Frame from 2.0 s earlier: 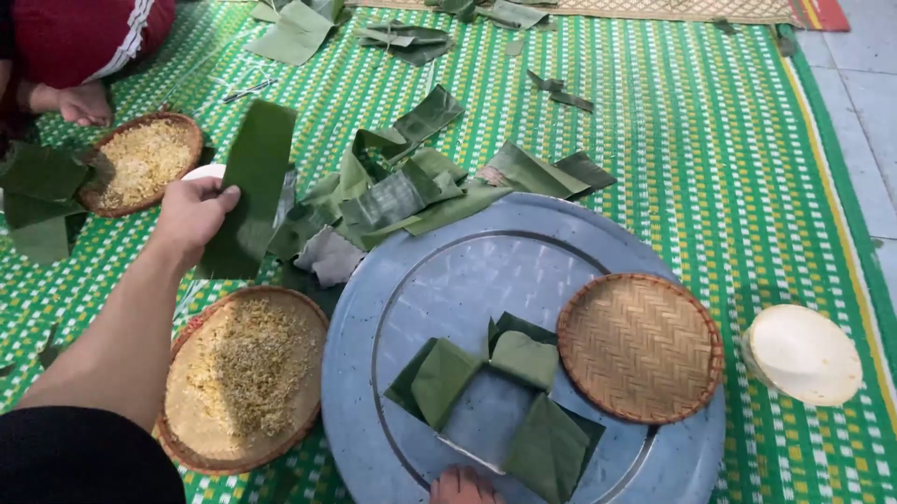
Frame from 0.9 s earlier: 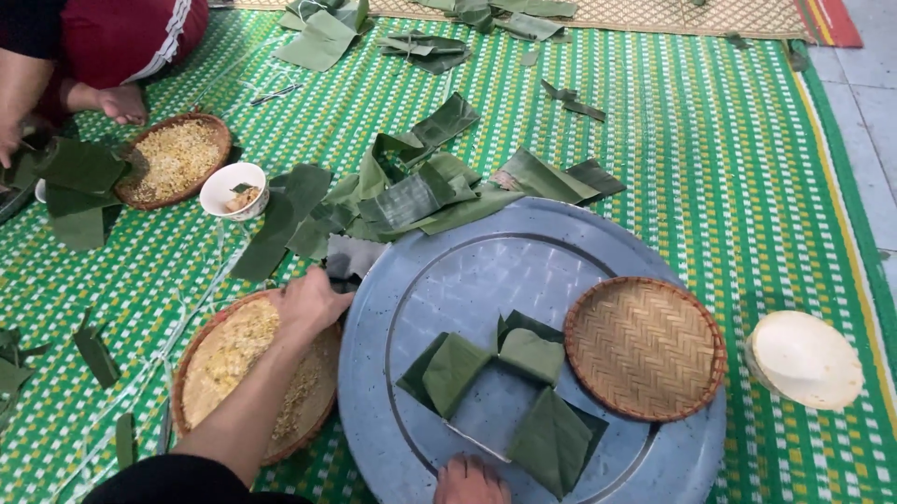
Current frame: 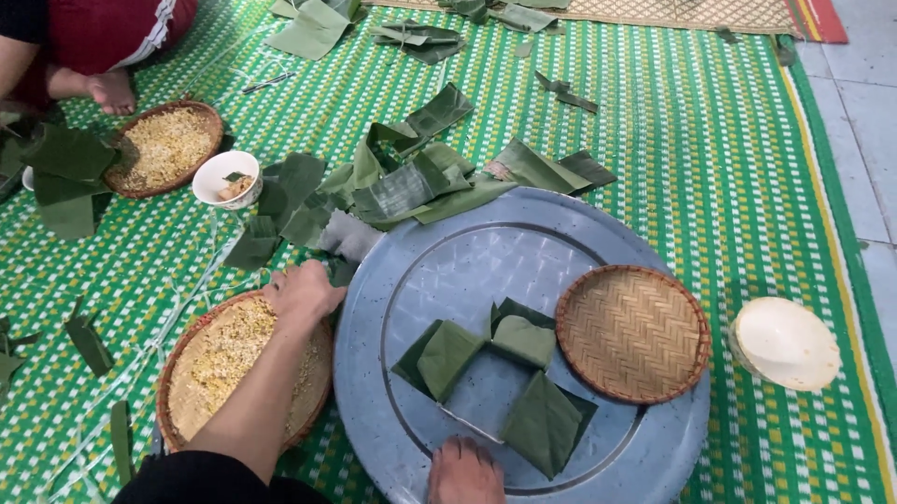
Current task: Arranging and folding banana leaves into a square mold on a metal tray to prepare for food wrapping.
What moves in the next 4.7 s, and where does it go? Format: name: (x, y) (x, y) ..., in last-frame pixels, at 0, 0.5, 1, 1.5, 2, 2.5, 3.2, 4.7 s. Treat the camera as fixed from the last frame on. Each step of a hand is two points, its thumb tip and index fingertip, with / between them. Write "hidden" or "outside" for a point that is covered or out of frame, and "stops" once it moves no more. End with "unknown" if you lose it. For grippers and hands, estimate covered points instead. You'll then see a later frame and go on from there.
rectangular banana leaf piece: (334, 269) (337, 275) (336, 274) (334, 274) (260, 268) (230, 240) (432, 394) outside
small grey cloth: (350, 235) (350, 235) (350, 235) (350, 235) (310, 256) (317, 269) stops
left hand: (342, 292)/(319, 288) (332, 306)/(323, 300) (331, 301)/(324, 291) (344, 298)/(321, 289) (222, 258)/(217, 239) (192, 216)/(208, 187) (385, 351)/(403, 334) (513, 403)/(523, 388)
right hand: (436, 459)/(449, 448) (436, 458)/(446, 454) (435, 457)/(445, 451) (438, 455)/(447, 449) (440, 454)/(449, 449) (439, 455)/(449, 453) (453, 449)/(452, 433) outside

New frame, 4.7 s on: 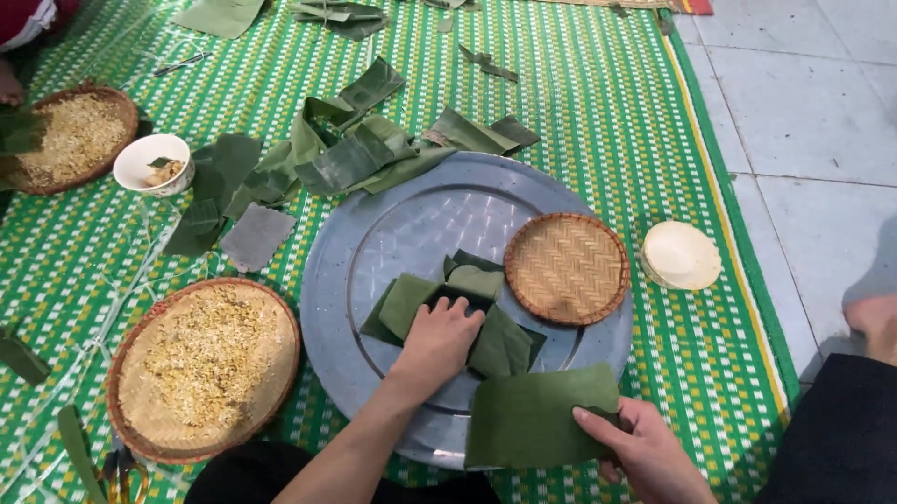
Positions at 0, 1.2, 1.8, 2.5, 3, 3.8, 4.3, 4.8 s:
rectangular banana leaf piece: (542, 417) (476, 344) (443, 346) (453, 338) stops
small grey cloth: (256, 237) (256, 237) (256, 237) (256, 237) (269, 224) (413, 317) (463, 335) (459, 325)
square mold lined with banana leaves: (451, 316) (435, 240) stops
left hand: (460, 338)/(469, 324) (321, 273)/(332, 265) (317, 293)/(324, 273) (321, 256)/(323, 249) (258, 237)/(230, 218) (428, 306)/(422, 305) (461, 351)/(459, 347) (466, 345)/(452, 356)
right hand: (580, 415)/(576, 427) (542, 347)/(526, 359) (455, 384)/(475, 338) (445, 378)/(476, 342) (449, 376)/(483, 339) (446, 375)/(480, 339) (484, 383)/(491, 337) (494, 381)/(505, 328)

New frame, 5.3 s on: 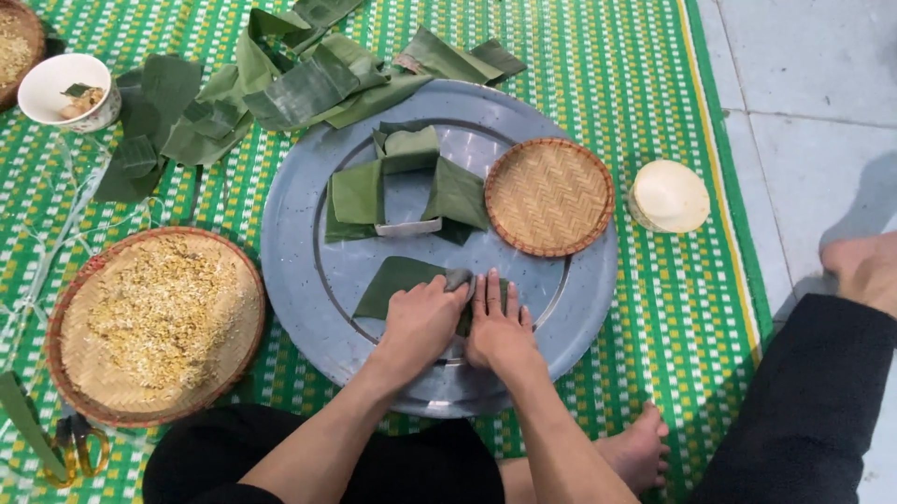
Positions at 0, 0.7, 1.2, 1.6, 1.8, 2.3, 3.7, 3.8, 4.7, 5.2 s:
small grey cloth: (457, 283) (452, 275) (421, 262) (378, 247) (383, 247) (458, 263) (417, 256) (412, 257) (404, 261) (462, 268)
left hand: (457, 304)/(459, 297) (445, 307)/(445, 285) (426, 285)/(425, 284) (391, 271)/(380, 271) (391, 265)/(385, 258) (460, 285)/(463, 266) (423, 279)/(417, 264) (418, 280)/(413, 267) (405, 288)/(404, 279) (471, 299)/(468, 276)
right hand: (481, 335)/(484, 280) (471, 319)/(480, 282) (466, 311)/(480, 280) (479, 321)/(480, 272) (479, 330)/(477, 268) (447, 306)/(471, 276) (453, 314)/(483, 272) (452, 318)/(484, 274) (448, 324)/(479, 280) (445, 319)/(472, 283)

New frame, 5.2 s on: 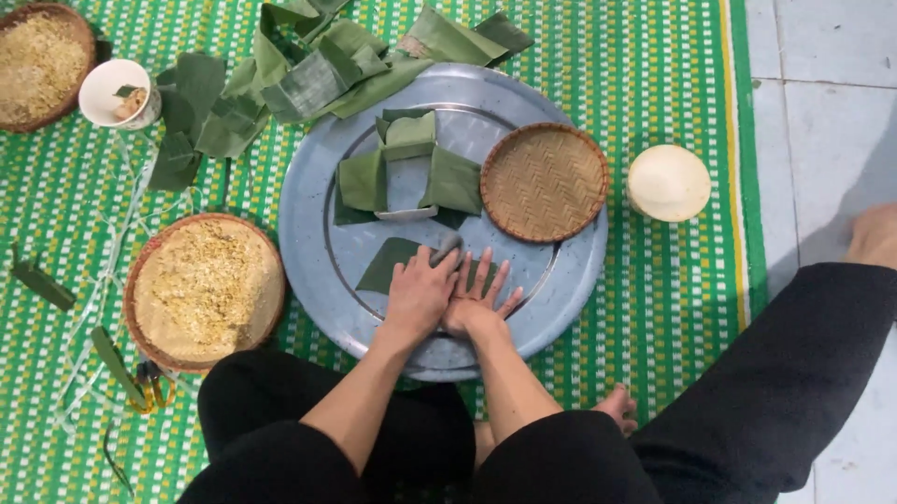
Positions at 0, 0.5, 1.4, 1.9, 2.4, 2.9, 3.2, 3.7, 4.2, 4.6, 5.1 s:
small grey cloth: (447, 248) (401, 244) (433, 257) (405, 257) (348, 260) (434, 271) (423, 265) (401, 263) (345, 266) (326, 265) (226, 292)
left hand: (457, 275)/(456, 253) (411, 268)/(411, 251) (434, 282)/(440, 257) (410, 277)/(411, 263) (363, 284)/(357, 267) (448, 306)/(443, 277) (427, 293)/(430, 266) (419, 290)/(417, 290) (360, 283)/(357, 283) (347, 285)/(340, 261) (236, 294)/(242, 282)
right hand: (441, 289)/(469, 257) (434, 296)/(468, 259) (438, 284)/(471, 251) (440, 298)/(471, 253) (439, 297)/(472, 254) (445, 294)/(475, 249) (460, 287)/(473, 244) (448, 284)/(472, 245) (445, 292)/(477, 251) (441, 294)/(474, 247) (439, 303)/(471, 245)

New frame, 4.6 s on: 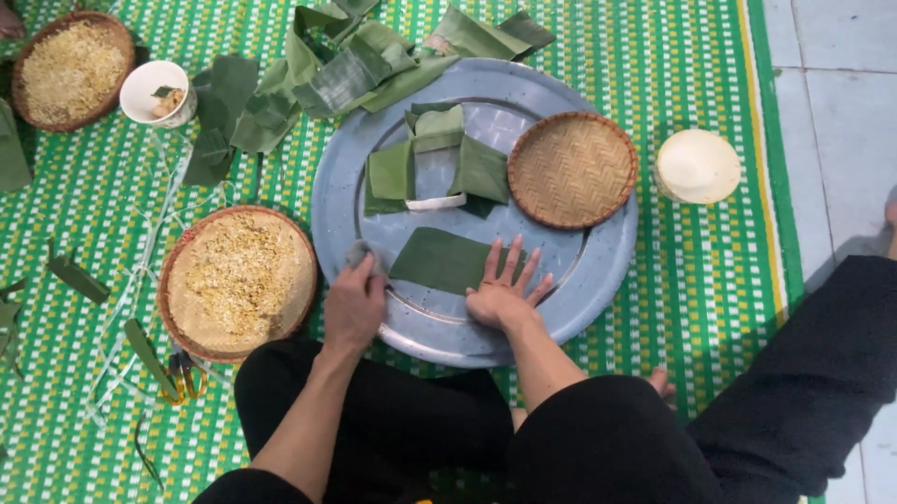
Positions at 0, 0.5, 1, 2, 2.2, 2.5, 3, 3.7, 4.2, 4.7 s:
rectangular banana leaf piece: (454, 263) (454, 263) (454, 274) (472, 265) stops
small grey cloth: (362, 258) (269, 281) (287, 282) (303, 280) (309, 277) (405, 264) (468, 242) (422, 242) (427, 252) (438, 266)
left hand: (382, 276)/(375, 254) (279, 282)/(284, 273) (304, 285)/(297, 274) (320, 290)/(312, 278) (327, 292)/(320, 279) (412, 283)/(415, 268) (481, 275)/(475, 265) (423, 274)/(424, 272) (440, 272)/(433, 255) (439, 295)/(449, 274)
right hand: (469, 289)/(500, 244) (468, 297)/(499, 240) (503, 286)/(519, 258) (462, 272)/(468, 230) (477, 262)/(501, 232) stops

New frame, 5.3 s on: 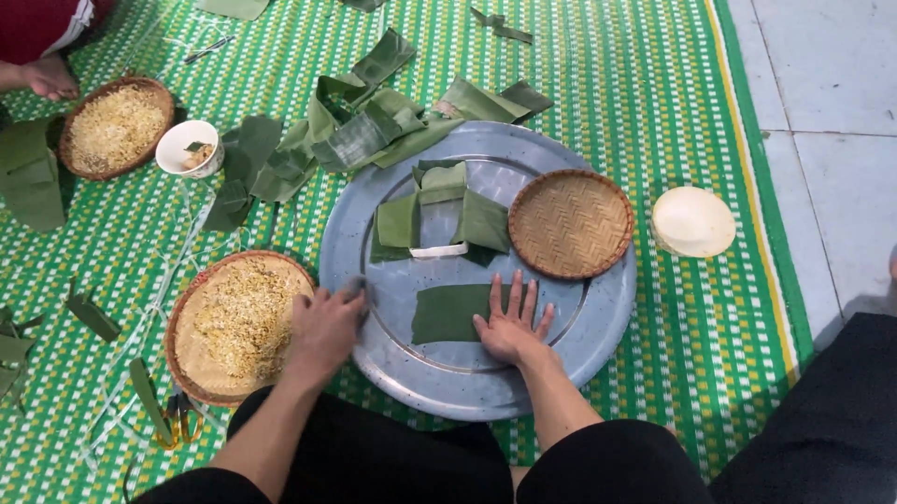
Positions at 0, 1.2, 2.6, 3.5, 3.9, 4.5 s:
rectangular banana leaf piece: (468, 312) (468, 312) (419, 330) (369, 356) (366, 358) (363, 364)
small grey cloth: (352, 293) (311, 303) (344, 309) (327, 298) stops
square mold lined with banana leaves: (440, 220) (440, 220) (440, 220) (431, 222) (443, 250) (455, 295)
left hand: (357, 315)/(374, 299) (324, 308)/(319, 292) (345, 335)/(366, 349) (346, 340)/(357, 329) (344, 341)/(356, 331) (339, 348)/(351, 337)
right hand: (479, 317)/(499, 280) (474, 317)/(495, 277) (442, 344)/(434, 322) (421, 255)/(418, 247) (435, 292)/(438, 295) (449, 345)/(435, 329)

